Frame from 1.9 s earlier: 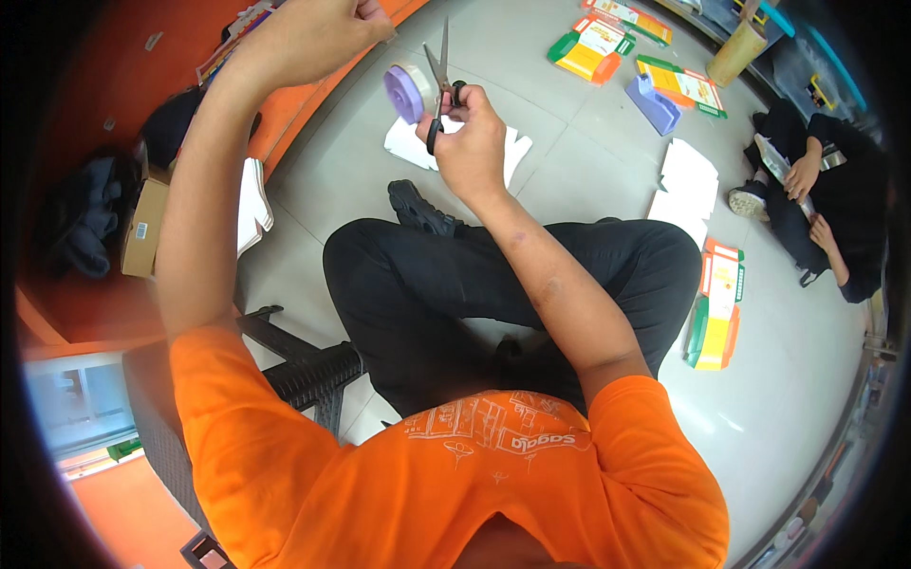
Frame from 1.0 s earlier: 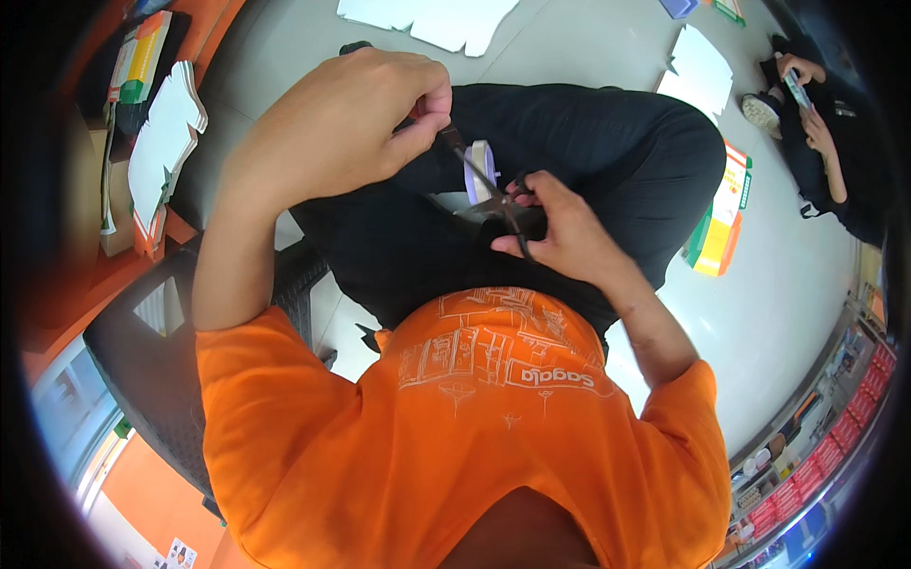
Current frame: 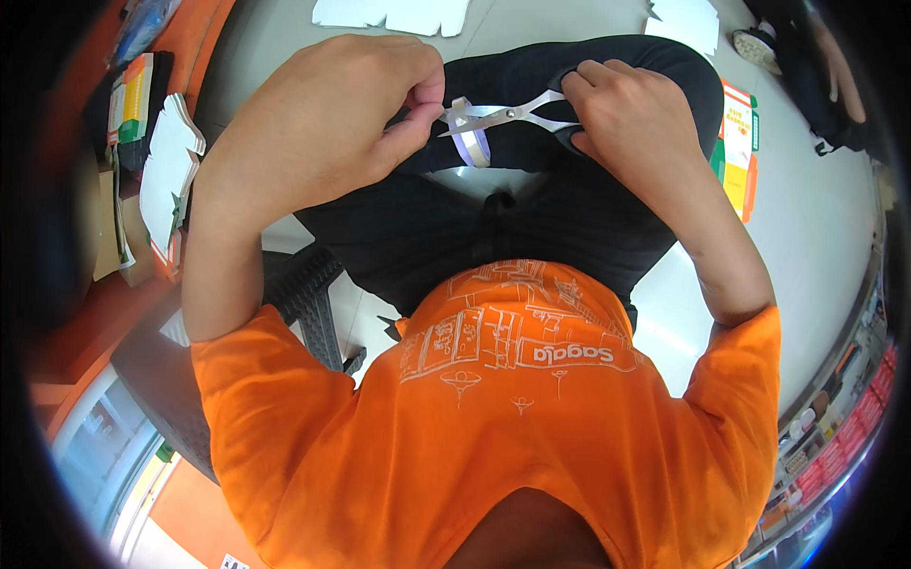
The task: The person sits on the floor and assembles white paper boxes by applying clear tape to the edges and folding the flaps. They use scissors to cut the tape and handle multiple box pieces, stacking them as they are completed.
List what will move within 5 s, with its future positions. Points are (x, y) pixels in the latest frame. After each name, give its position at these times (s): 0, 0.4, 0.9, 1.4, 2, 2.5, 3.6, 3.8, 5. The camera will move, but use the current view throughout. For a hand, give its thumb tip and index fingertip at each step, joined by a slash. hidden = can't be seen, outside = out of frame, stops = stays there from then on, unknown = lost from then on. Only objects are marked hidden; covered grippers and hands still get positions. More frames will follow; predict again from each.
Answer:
black-handled scissors: (511, 114) (487, 112) (431, 143) (449, 155) (457, 166) (455, 176) (447, 175) (447, 170) outside
clear tape roll with purple core: (470, 134) (468, 131) (443, 172) (443, 172) (443, 172) (443, 172) (443, 172) (443, 172) (475, 51)
small piece of clear tape: hidden hidden hidden outside (217, 6) (216, 8) outside outside hidden
left hand: (416, 110)/(409, 98) (412, 109)/(405, 97) (253, 30)/(246, 40) outside (218, 7)/(215, 13) (220, 12)/(204, 22) (256, 27)/(237, 31) (297, 40)/(289, 46) (429, 46)/(428, 22)
right hand: (589, 128)/(585, 96) (556, 100)/(558, 97) (466, 166)/(475, 131) (478, 164)/(474, 135) (486, 168)/(476, 139) (487, 169)/(476, 144) (485, 165)/(473, 142) (483, 160)/(473, 141) (485, 22)/(493, 2)

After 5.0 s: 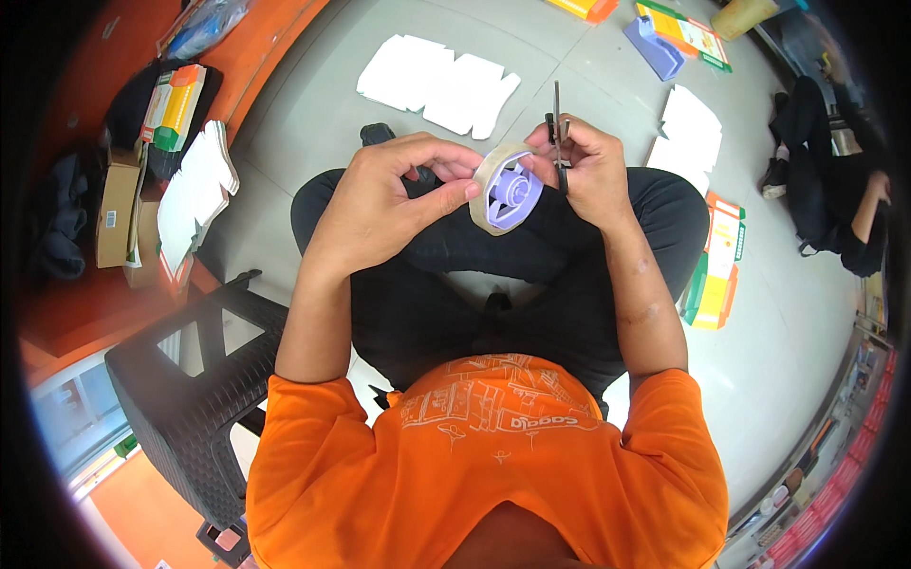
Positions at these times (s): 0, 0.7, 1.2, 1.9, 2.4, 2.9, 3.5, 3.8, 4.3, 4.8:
black-handled scissors: (558, 138) (551, 141) (531, 137) (505, 160) (512, 151) (509, 152) (513, 151) (511, 150) (501, 198) (515, 172)
clear tape roll with purple core: (507, 189) (512, 196) (498, 206) (490, 225) (494, 210) (492, 210) (495, 206) (493, 206) (477, 226) (460, 203)
left hand: (476, 193)/(476, 164) (479, 181)/(472, 178) (445, 157)/(446, 159) (450, 203)/(447, 213) (437, 188)/(438, 192) (462, 204)/(446, 187) (444, 184)/(444, 169) (442, 183)/(436, 169) (420, 176)/(409, 161) (433, 196)/(429, 168)
right hand: (520, 163)/(529, 143) (520, 169)/(527, 152) (502, 176)/(505, 169) (488, 196)/(491, 193) (497, 190)/(494, 186) (499, 190)/(493, 187) (500, 186)/(496, 185) (500, 187)/(496, 186) (491, 223)/(493, 234) (487, 210)/(507, 197)

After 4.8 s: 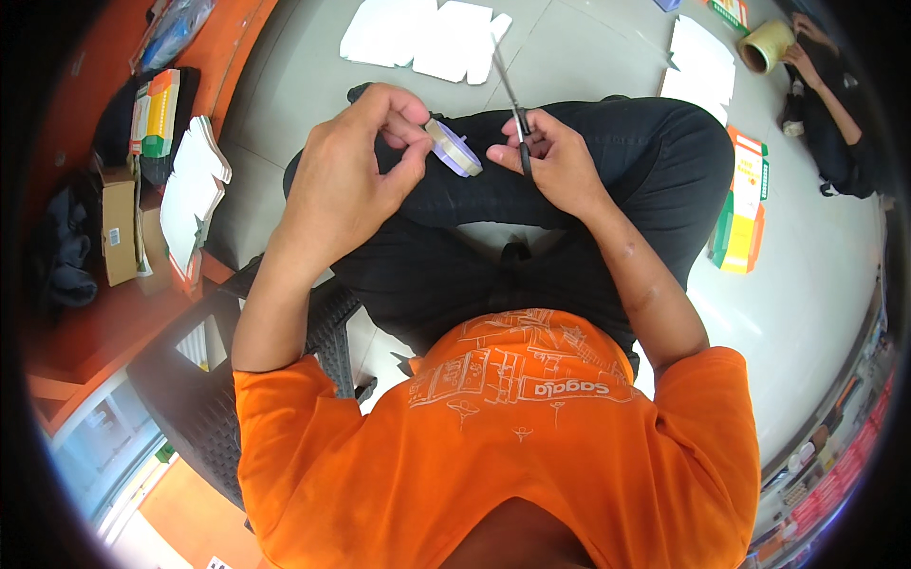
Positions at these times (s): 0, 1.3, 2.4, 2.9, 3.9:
black-handled scissors: (517, 111) (467, 94) (577, 2) outside (576, 7)
clear tape roll with purple core: (454, 148) (440, 134) outside stops
strip of clear tape: hidden (427, 93) outside (436, 32) (430, 42)
left hand: (422, 143)/(413, 114) (415, 80)/(409, 51) (451, 0)/outside (458, 31)/(438, 29) (451, 40)/(426, 41)
right hand: (490, 155)/(512, 139) (528, 76)/(527, 62) (592, 13)/(592, 13) (568, 5)/outside (502, 28)/(505, 21)

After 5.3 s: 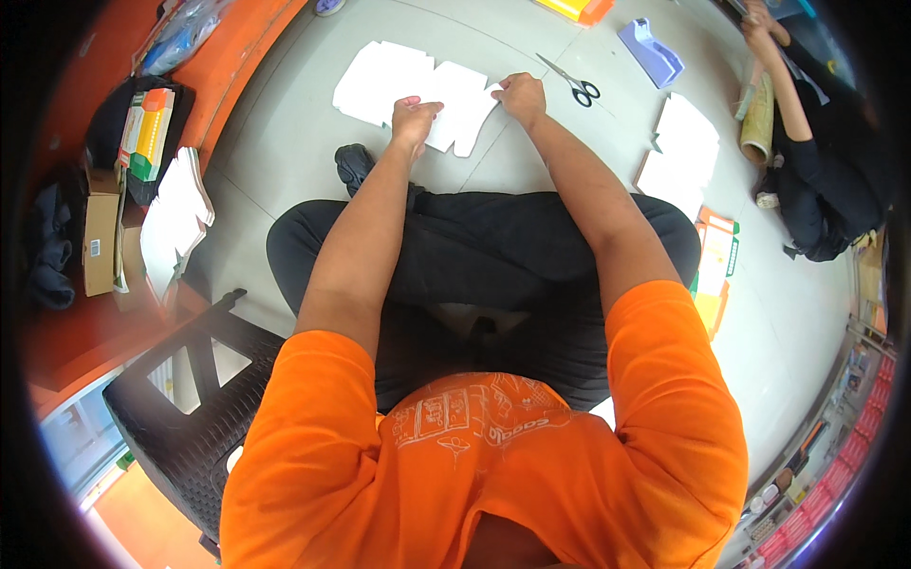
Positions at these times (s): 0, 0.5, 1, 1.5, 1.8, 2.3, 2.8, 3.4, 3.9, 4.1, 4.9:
strip of clear tape: (421, 102) (422, 103) (423, 102) (437, 86) (465, 82) (482, 102) (481, 114) stops
left hand: (445, 105)/(422, 99) (444, 105)/(420, 99) (443, 106)/(421, 100) (455, 98)/(432, 80) (465, 85)/(444, 64) (469, 87)/(447, 73) (469, 111)/(451, 97) (470, 113)/(450, 102) (467, 116)/(442, 106) (474, 116)/(445, 106) (457, 126)/(461, 135)
right hand: (495, 96)/(502, 88) (493, 95)/(502, 92) (494, 93)/(504, 91) (491, 76)/(478, 71) (475, 94)/(460, 89) (497, 106)/(493, 106) (493, 121)/(495, 127) (493, 122)/(495, 131) (491, 124)/(497, 132) (494, 124)/(498, 132) (486, 120)/(487, 125)

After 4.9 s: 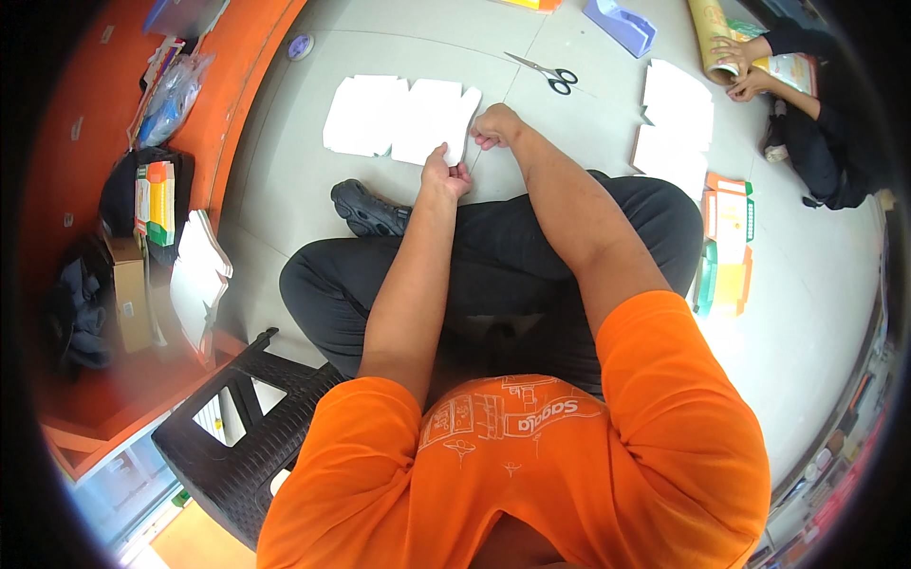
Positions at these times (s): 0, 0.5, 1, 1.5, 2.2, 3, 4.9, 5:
stack of white box blanks: (401, 119) (402, 119) (401, 119) (399, 121) (401, 118) (400, 119) (683, 14) (677, 13)
left hand: (444, 142)/(451, 149) (447, 143)/(454, 143) (443, 146)/(447, 141) (436, 146)/(439, 140) (437, 142)/(445, 136) (447, 140)/(458, 139) (332, 232)/(325, 238) (329, 234)/(322, 240)
right hand: (472, 130)/(474, 135) (474, 127)/(473, 133) (469, 128)/(470, 134) (461, 130)/(461, 136) (458, 127)/(455, 134) (458, 121)/(461, 134) (709, 33)/(711, 34) (708, 33)/(708, 35)

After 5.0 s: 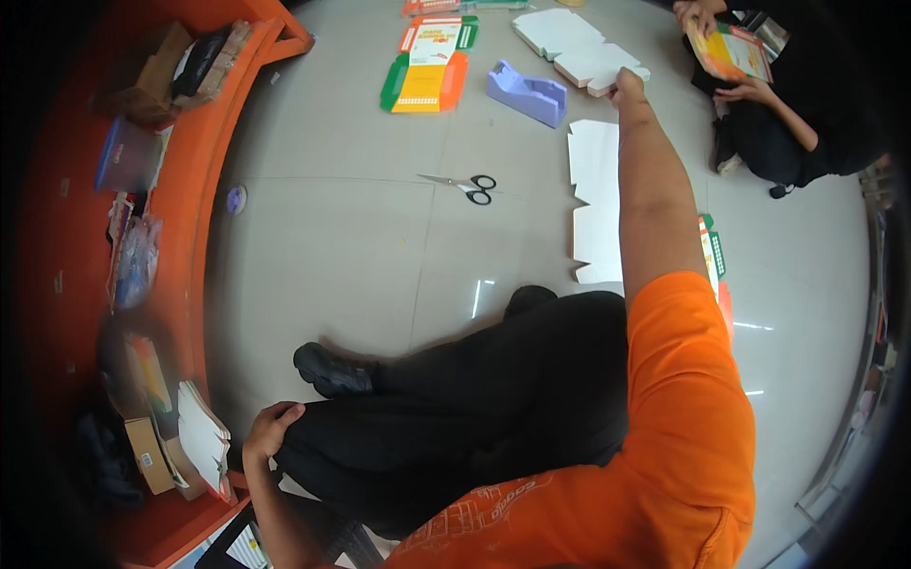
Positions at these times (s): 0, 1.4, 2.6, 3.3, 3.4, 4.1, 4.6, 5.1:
stack of white box blanks: (596, 202) (606, 197) (598, 153) (314, 283) (335, 272) (367, 257) (327, 279) (284, 289)
left hand: (301, 406)/(299, 406) (533, 229)/(527, 226) (576, 187)/(559, 177) (233, 309)/(206, 263) (272, 304)/(259, 273) (329, 290)/(315, 277) (254, 323)/(250, 306) (254, 372)/(253, 362)
right hand: (617, 57)/(618, 58) (634, 253)/(659, 249) (654, 205)/(641, 191) (376, 279)/(367, 242) (388, 269)/(380, 240) (413, 247)/(409, 223) (381, 226)/(384, 180) (306, 289)/(301, 280)

